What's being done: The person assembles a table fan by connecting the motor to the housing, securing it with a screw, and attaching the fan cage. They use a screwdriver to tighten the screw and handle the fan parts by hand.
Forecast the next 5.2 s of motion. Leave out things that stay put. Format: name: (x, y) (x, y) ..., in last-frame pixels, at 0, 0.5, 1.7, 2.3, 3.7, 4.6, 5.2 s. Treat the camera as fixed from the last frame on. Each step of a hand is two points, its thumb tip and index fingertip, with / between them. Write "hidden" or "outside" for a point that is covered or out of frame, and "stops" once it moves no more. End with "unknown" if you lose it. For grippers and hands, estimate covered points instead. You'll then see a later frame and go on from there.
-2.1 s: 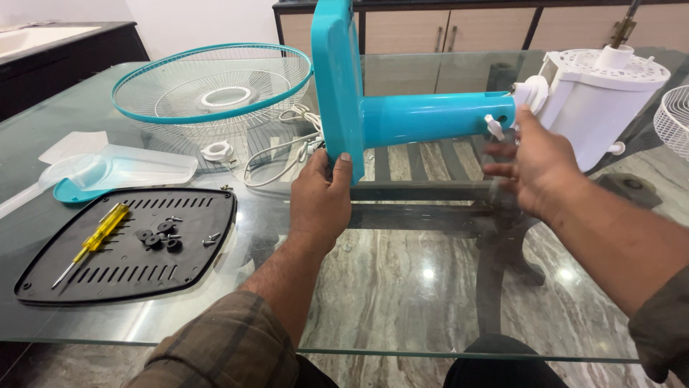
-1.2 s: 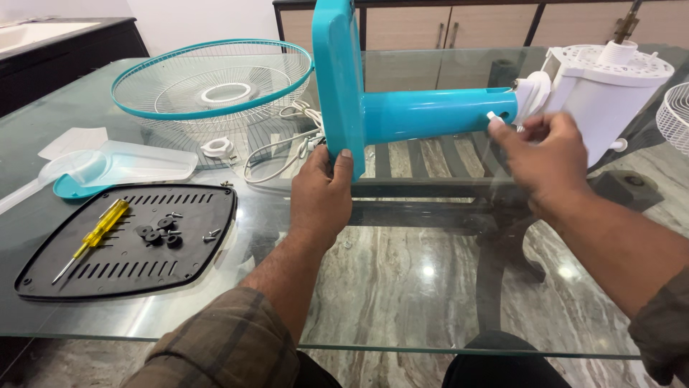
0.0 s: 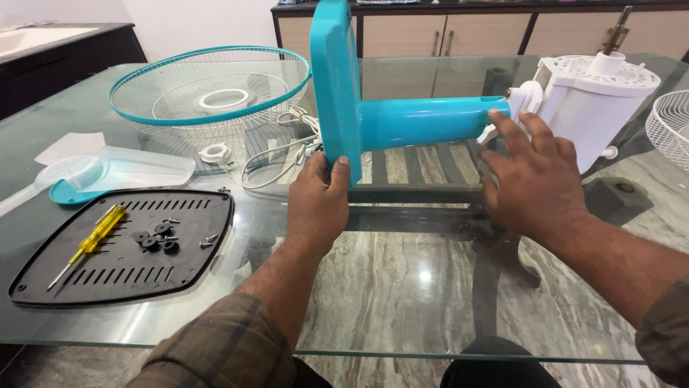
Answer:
left hand: (344, 159)/(344, 171) (342, 158)/(343, 169) (344, 157)/(343, 169) (340, 161)/(337, 168) (369, 145)/(358, 159) stops
right hand: (493, 187)/(487, 159) (463, 186)/(481, 122) (460, 183)/(484, 121) (480, 154)/(490, 143) (505, 126)/(484, 131) (476, 136)/(521, 140) (498, 115)/(490, 155)

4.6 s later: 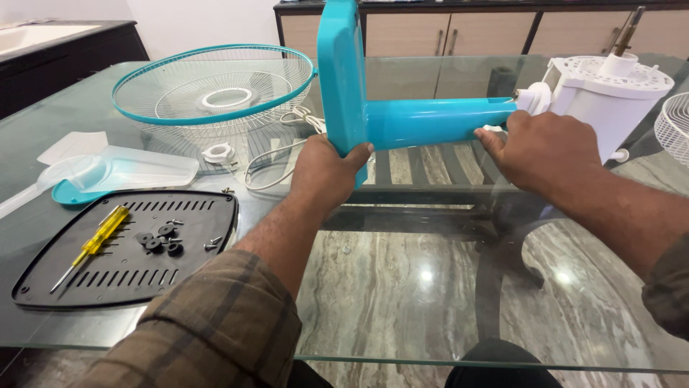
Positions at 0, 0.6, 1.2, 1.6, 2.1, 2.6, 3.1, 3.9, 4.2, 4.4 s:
left hand: (371, 147)/(358, 161) (370, 148)/(358, 162) (370, 148)/(357, 161) (371, 144)/(362, 147) (321, 84)/(331, 97) (361, 97)/(346, 106) (360, 101)/(341, 112) (363, 100)/(346, 102) stops
right hand: (479, 136)/(524, 140) (502, 115)/(493, 155) (507, 115)/(484, 147) (506, 116)/(480, 155) (519, 120)/(494, 156) (496, 116)/(498, 153) (502, 118)/(485, 148) (478, 134)/(489, 168) (482, 136)/(495, 168) (483, 137)/(509, 157)

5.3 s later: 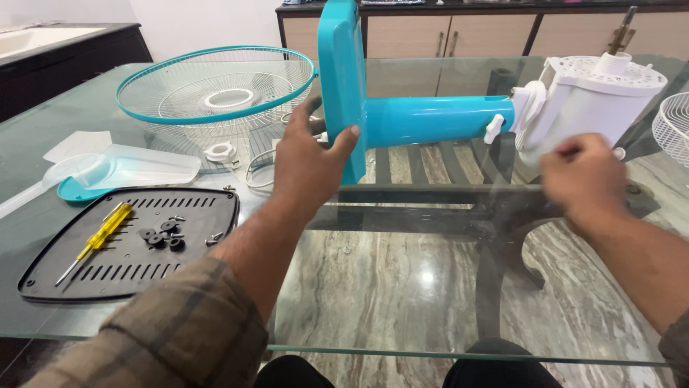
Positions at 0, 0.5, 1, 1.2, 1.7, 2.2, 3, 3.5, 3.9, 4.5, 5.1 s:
teal fan stand with white motor: (441, 120) (440, 120) (441, 120) (442, 124) (439, 120) (441, 121) (446, 117) (463, 118) (469, 119) (476, 111) (461, 107)
white wing knob: (494, 129) (494, 129) (493, 130) (496, 131) (492, 124) (491, 121) (495, 121) (510, 120) (515, 119) (520, 115) hidden
white power cord with plug: (262, 169) (262, 169) (262, 169) (262, 169) (291, 152) (292, 152) (301, 133) (308, 152) (299, 191) (324, 156) (346, 178)
white cylindrical capacitor: hidden hidden hidden hidden hidden hidden hidden hidden (365, 180) (373, 174) (411, 176)
four-button switch assembly: hidden hidden hidden hidden hidden hidden hidden (337, 158) (340, 160) (344, 163) (374, 169)
left hand: (354, 134)/(316, 106) (350, 182)/(333, 164) (352, 186)/(330, 162) (348, 180)/(335, 168) (355, 180)/(348, 173) (343, 181)/(349, 170) (351, 147)/(365, 165) (375, 151)/(396, 182) (374, 138)/(387, 153) (358, 96)/(345, 19) (392, 126)/(367, 59)
right hand: (546, 161)/(559, 157) (610, 137)/(679, 100) (565, 159)/(653, 113) (572, 162)/(628, 141) (538, 176)/(594, 124) (529, 180)/(555, 151) (372, 209)/(409, 137) (377, 211)/(419, 136) (393, 203)/(436, 130) (406, 163)/(426, 114) (504, 159)/(477, 133)

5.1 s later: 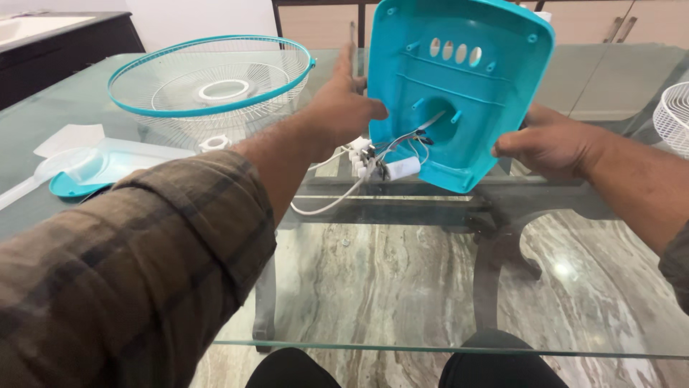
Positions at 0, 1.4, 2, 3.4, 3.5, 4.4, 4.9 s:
white power cord with plug: (337, 172) (326, 170) (320, 171) (315, 171) (315, 172) (304, 165) (299, 169)
white cylindrical capacitor: (403, 168) (423, 172) (424, 177) (448, 185) (463, 180) (458, 184) (454, 180)
four-button switch assembly: (366, 162) (384, 184) stops
left hand: (382, 117)/(355, 49) (350, 176)/(341, 135) (351, 207)/(350, 176) (313, 197)/(324, 182) (308, 195)/(321, 180) (369, 219)/(366, 156) (355, 190)/(342, 167)
right hand: (497, 149)/(469, 123) (481, 150)/(483, 139) (476, 161)/(483, 151) (436, 203)/(449, 170) (450, 194)/(461, 158) (451, 196)/(450, 178) (445, 191)/(449, 170)

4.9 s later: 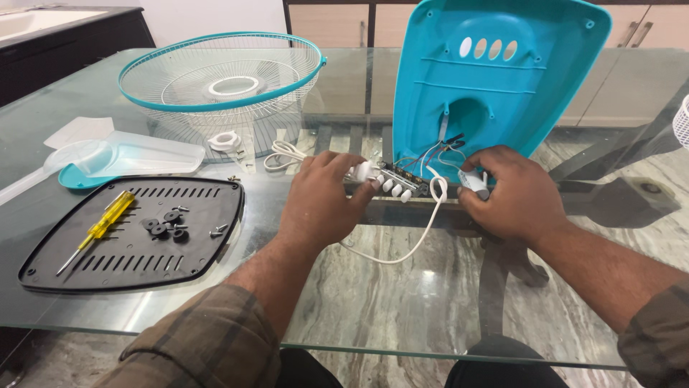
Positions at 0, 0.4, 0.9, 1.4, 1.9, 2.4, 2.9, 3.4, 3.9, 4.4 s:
white power cord with plug: (318, 162) (316, 162) (317, 162) (309, 169) (324, 172) (373, 189) (385, 193) (440, 218) (478, 225) (525, 215)
white cylindrical capacitor: (473, 181) (469, 176) (483, 167) stops
four-button switch assembly: (401, 184) (401, 184) (405, 183) (417, 188) (454, 195) (452, 193) (447, 189) stops
left hand: (374, 185)/(361, 162) (368, 191)/(360, 157) (363, 195)/(354, 174) (363, 198)/(356, 178) (370, 197)/(358, 160) (376, 203)/(372, 166) (388, 204)/(386, 190) (397, 165)/(383, 131) (411, 170)/(392, 102) (410, 176)/(391, 110)
right hand: (464, 191)/(469, 170) (464, 176)/(472, 159) (442, 210)/(466, 207) (438, 216)/(434, 191) (464, 202)/(465, 175) (462, 207)/(458, 191) (447, 213)/(451, 175) (469, 235)/(459, 211) (520, 208)/(520, 198) (546, 175)/(537, 172)

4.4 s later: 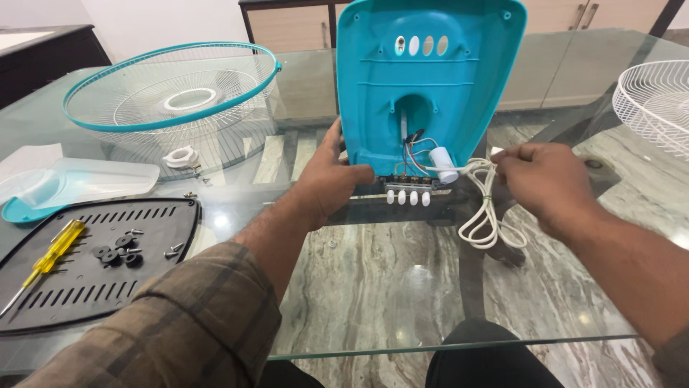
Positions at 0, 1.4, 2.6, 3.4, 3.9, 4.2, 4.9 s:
teal fan stand with white motor: (422, 85) (423, 110) (421, 102) (449, 109) (443, 115) (435, 110) (431, 116)
white wing knob: hidden hidden (365, 58) (396, 82) (390, 93) (385, 87) (392, 91)
white power cord with plug: (488, 205) (539, 178) (565, 183) hidden hidden hidden (598, 175)
white cylindrical capacitor: (444, 164) (505, 158) hidden hidden hidden hidden hidden
four-button switch assembly: (409, 190) (513, 202) hidden (569, 183) (572, 179) (561, 178) (577, 176)
left hand: (371, 178)/(348, 113) (508, 249)/(440, 164) (270, 170)/(255, 153) (279, 173)/(262, 151) (313, 169)/(253, 121) (311, 173)/(257, 126) (321, 182)/(277, 137)
right hand: (503, 164)/(495, 162) (525, 150)/(514, 146) (463, 147)/(492, 108) (555, 154)/(548, 122) (559, 152)/(547, 120) (543, 139)/(552, 107) (464, 151)/(500, 76)

